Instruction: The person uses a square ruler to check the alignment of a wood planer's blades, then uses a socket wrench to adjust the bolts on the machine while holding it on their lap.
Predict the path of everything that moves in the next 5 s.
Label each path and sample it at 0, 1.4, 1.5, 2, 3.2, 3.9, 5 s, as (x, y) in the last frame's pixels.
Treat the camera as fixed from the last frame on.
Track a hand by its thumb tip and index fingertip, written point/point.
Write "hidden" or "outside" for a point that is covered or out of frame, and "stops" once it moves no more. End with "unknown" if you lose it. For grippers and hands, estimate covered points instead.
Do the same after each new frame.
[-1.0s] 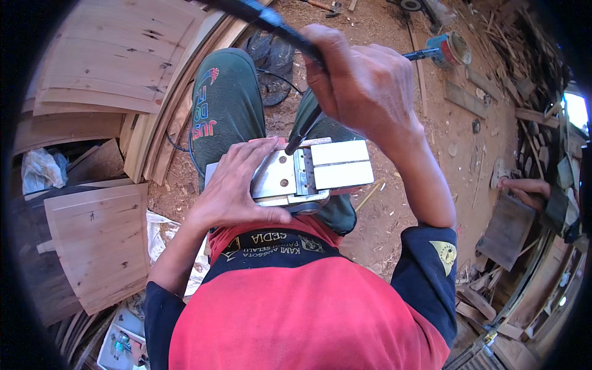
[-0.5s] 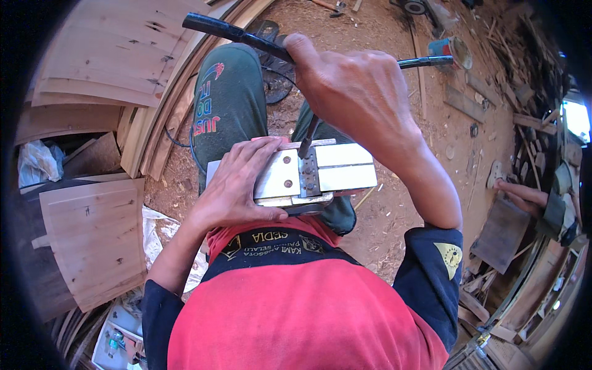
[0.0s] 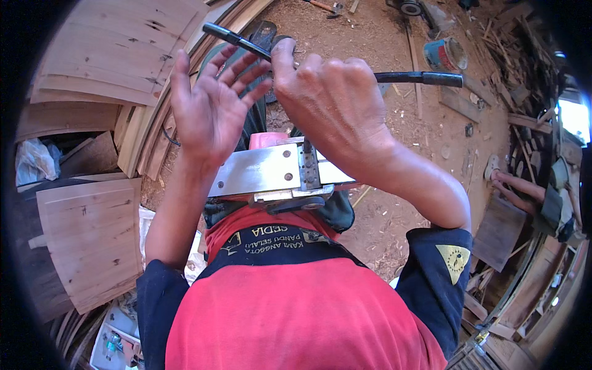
black Y-shaped socket wrench: (310, 70) (315, 84) (313, 83) (315, 74) (340, 111) (336, 106) (329, 93)
left hand: (192, 53)/(242, 47) (227, 13)/(243, 12) (231, 13)/(245, 13) (165, 75)/(244, 88) outside/(244, 7) outside (155, 70)/(235, 69)
right hand: (290, 78)/(298, 49) (343, 89)/(385, 89) (345, 88)/(386, 86) (345, 58)/(330, 34) (404, 139)/(409, 111) (366, 150)/(404, 136) (370, 77)/(352, 57)

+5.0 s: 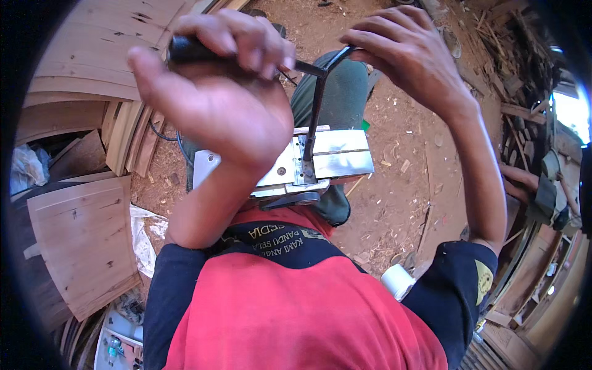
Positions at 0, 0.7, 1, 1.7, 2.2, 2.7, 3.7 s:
black Y-shaped socket wrench: (323, 73) (330, 83) (334, 90) (332, 114) (320, 123) (339, 116) (264, 121)
right hand: (364, 60)/(346, 39) (352, 38)/(337, 4) (410, 115)/(420, 75) (399, 154)/(410, 123) (383, 165)/(400, 142) (402, 141)/(420, 120) (332, 58)/(346, 57)

